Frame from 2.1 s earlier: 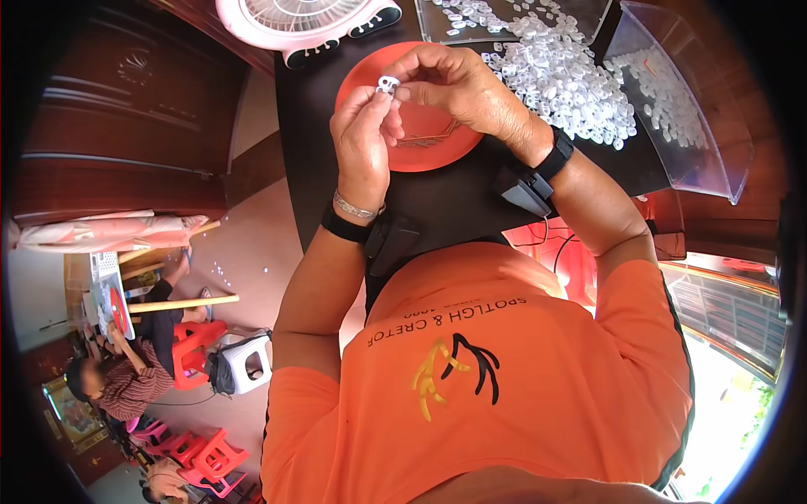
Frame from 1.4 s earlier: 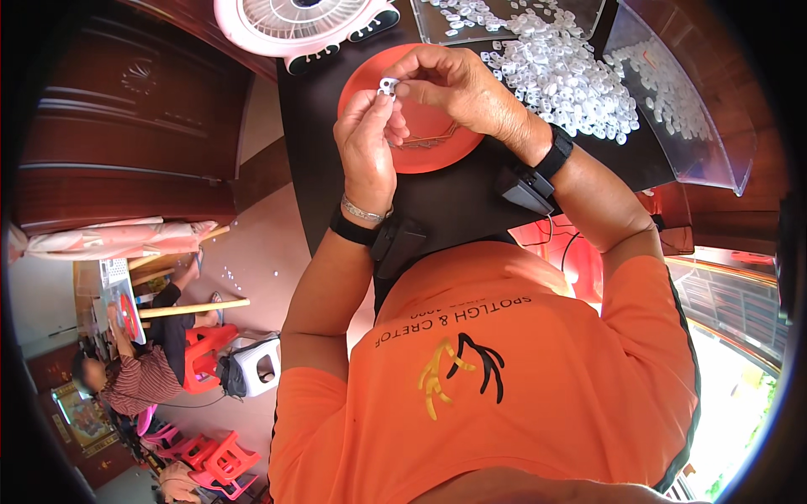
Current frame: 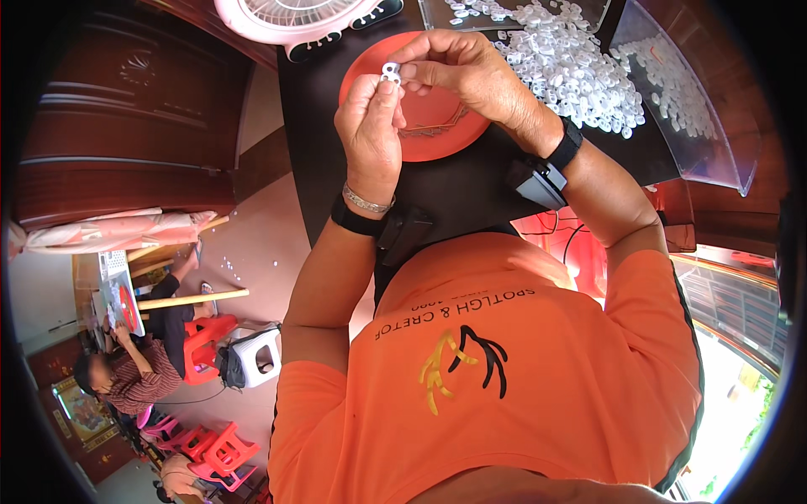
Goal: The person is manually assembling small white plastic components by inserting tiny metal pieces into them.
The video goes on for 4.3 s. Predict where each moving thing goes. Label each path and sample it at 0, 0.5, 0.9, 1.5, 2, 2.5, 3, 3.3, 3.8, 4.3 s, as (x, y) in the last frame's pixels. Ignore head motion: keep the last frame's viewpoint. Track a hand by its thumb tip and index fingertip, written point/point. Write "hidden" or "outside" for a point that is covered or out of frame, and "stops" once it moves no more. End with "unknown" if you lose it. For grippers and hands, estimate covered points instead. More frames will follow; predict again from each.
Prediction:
small white plastic piece: (391, 68) (389, 71) (390, 70) (393, 68) (393, 77) (392, 72) (390, 68) (397, 66) (396, 74) (412, 77)
right hand: (406, 70)/(392, 64) (404, 76)/(390, 66) (403, 75)/(392, 67) (407, 70)/(392, 65) (402, 81)/(398, 81) (407, 90)/(398, 79) (407, 79)/(396, 72) (412, 73)/(393, 61) (410, 81)/(391, 72) (425, 76)/(412, 68)

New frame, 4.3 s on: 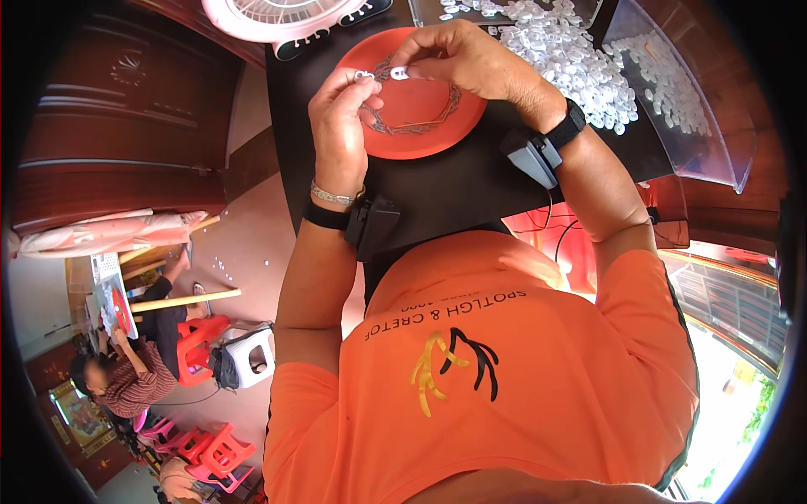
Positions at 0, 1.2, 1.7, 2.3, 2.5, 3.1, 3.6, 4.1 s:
small white plastic piece: (363, 76) (349, 71) (346, 70) (349, 73) (350, 73) (362, 77) (355, 73) (366, 78)
small white plastic piece: (400, 73) (369, 84) (365, 84) (368, 87) (369, 88) (376, 96) (371, 89) hidden
thin wooden toothpick: hidden (408, 126) (399, 134) (389, 79) (389, 77) (397, 91) (402, 101) hidden
left hand: (362, 79)/(376, 83) (346, 74)/(358, 80) (344, 74)/(355, 79) (345, 77)/(358, 84) (345, 77)/(358, 84) (359, 81)/(369, 89) (352, 78)/(362, 82) (361, 83)/(373, 81)
right hand: (413, 72)/(400, 65) (423, 107)/(420, 99) (414, 129)/(406, 123) (417, 75)/(404, 69) (415, 71)/(404, 65) (410, 79)/(399, 78) (424, 87)/(413, 84) (399, 110)/(394, 106)

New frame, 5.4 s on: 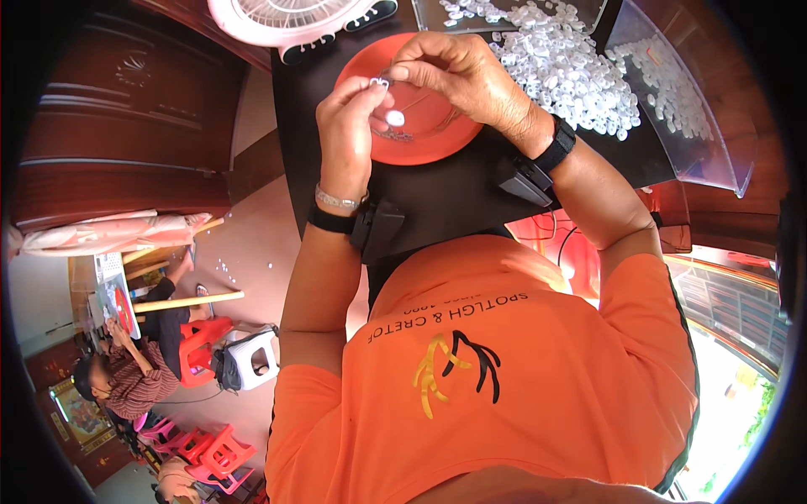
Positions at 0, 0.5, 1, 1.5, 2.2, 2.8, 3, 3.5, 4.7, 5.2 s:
small white plastic piece: (380, 83) (392, 86) (395, 87) (395, 89) (357, 76) (377, 81) (371, 80) (370, 79) hidden (386, 87)
small white plastic piece: (395, 118) (423, 135) (423, 135) (423, 135) (421, 134) (394, 88) (389, 87) (385, 84) (391, 74) (385, 78)
tiny metal pin: (386, 76) (392, 77) (391, 79) (391, 83) (359, 68) (379, 72) (374, 71) (373, 70) hidden hidden
left hand: (377, 85)/(387, 90) (388, 88)/(399, 99) (391, 91)/(401, 103) (395, 92)/(401, 110) (357, 78)/(366, 90) (370, 85)/(383, 93) (367, 84)/(379, 91) (362, 83)/(379, 91) unknown
right hand: (396, 74)/(398, 69) (396, 64)/(400, 82) (393, 72)/(402, 87) (393, 77)/(401, 92) (429, 133)/(428, 123) (399, 84)/(389, 78) (399, 85)/(380, 80) (397, 90)/(380, 82) (401, 74)/(390, 69) (398, 79)/(387, 75)

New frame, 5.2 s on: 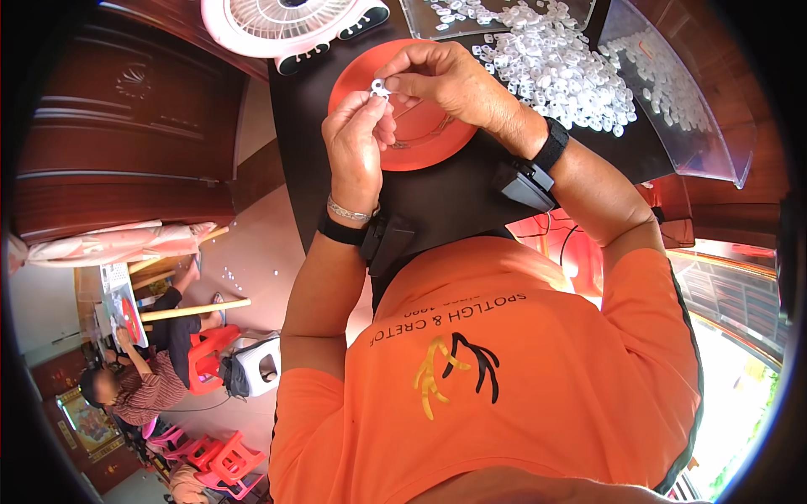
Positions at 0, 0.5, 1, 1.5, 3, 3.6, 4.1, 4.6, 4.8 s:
small white plastic piece: (378, 86) (375, 87) (372, 86) (377, 93) (385, 101) (375, 93) (379, 96) hidden hidden
left hand: (378, 98)/(390, 109) (374, 98)/(388, 106) (365, 96)/(380, 97) (364, 96)/(385, 96) (363, 101)/(385, 104) (356, 94)/(375, 102) (356, 95)/(379, 99) (366, 86)/(385, 91) (364, 86)/(383, 93)
right hand: (391, 86)/(381, 82) (385, 92)/(378, 87) (382, 109)/(372, 89) (385, 115)/(376, 90) (382, 121)/(379, 106) (378, 114)/(377, 94) (381, 111)/(383, 94) unknown

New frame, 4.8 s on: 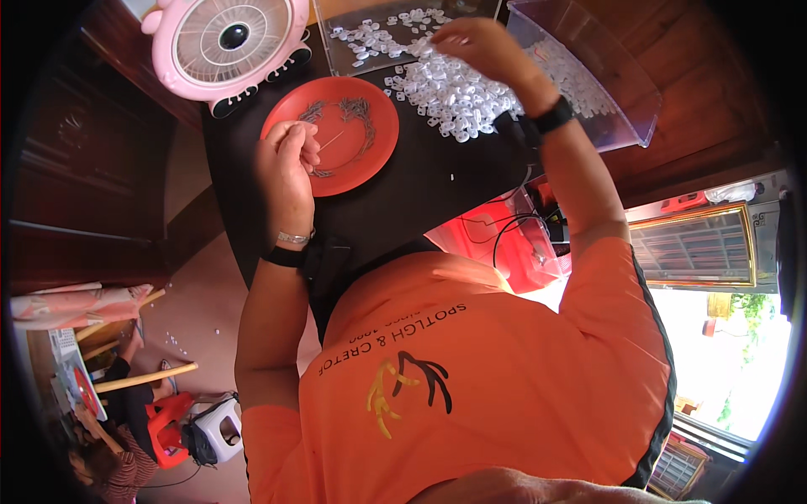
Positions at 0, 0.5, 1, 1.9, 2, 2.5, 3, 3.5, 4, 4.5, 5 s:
small white plastic piece: hidden hidden (354, 100) (319, 119) (320, 120) (308, 122) (311, 122) (322, 126) (332, 132) stops
left hand: (296, 125)/(312, 131) (303, 122)/(318, 129) (306, 119)/(322, 122) (311, 121)/(325, 126) (314, 121)/(328, 126) (306, 123)/(314, 132) (305, 125)/(313, 131) (319, 129)/(328, 136) (332, 132)/(336, 145) stops
right hand: (438, 46)/(435, 38) (393, 79)/(394, 73) (356, 96)/(351, 93) (313, 110)/(302, 111) (316, 109)/(305, 111) (345, 122)/(334, 112) (363, 148)/(363, 143) (343, 113)/(333, 112) (336, 110)/(341, 124) (333, 122)/(341, 135) (334, 121)/(340, 128)

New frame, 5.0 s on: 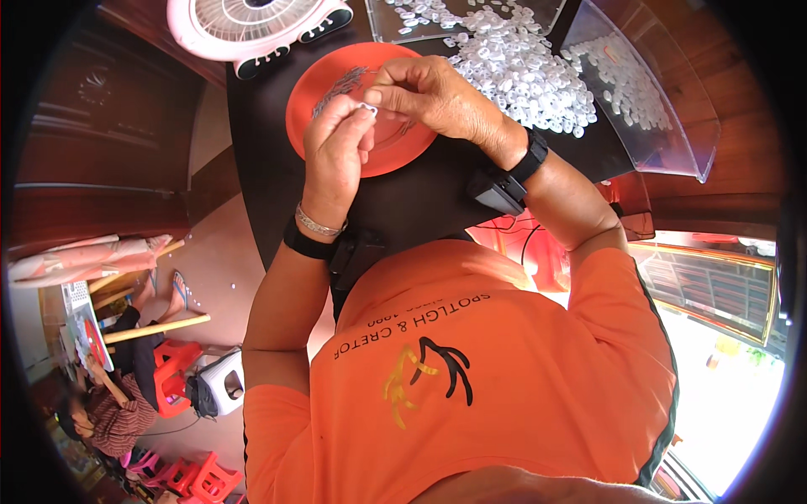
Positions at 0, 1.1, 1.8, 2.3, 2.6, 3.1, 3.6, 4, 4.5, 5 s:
small white plastic piece: (369, 108) (361, 107) (362, 104) (351, 104) (355, 103) (357, 105) (366, 109) (366, 107) (359, 106) (359, 108)
left hand: (366, 109)/(368, 124) (358, 109)/(363, 125) (351, 105)/(366, 116) (336, 104)/(353, 115) (341, 103)/(356, 115) (346, 105)/(359, 117) (356, 109)/(367, 122) (354, 106)/(371, 114) (351, 105)/(359, 121) (351, 106)/(359, 122)
right hand: (370, 94)/(376, 101) (491, 50)/(493, 47) (383, 76)/(373, 74) (373, 109)/(362, 108) (375, 92)/(363, 94) (382, 86)/(370, 83) (383, 86)/(366, 78) (376, 91)/(369, 87) (384, 80)/(373, 74) (380, 86)/(372, 81)

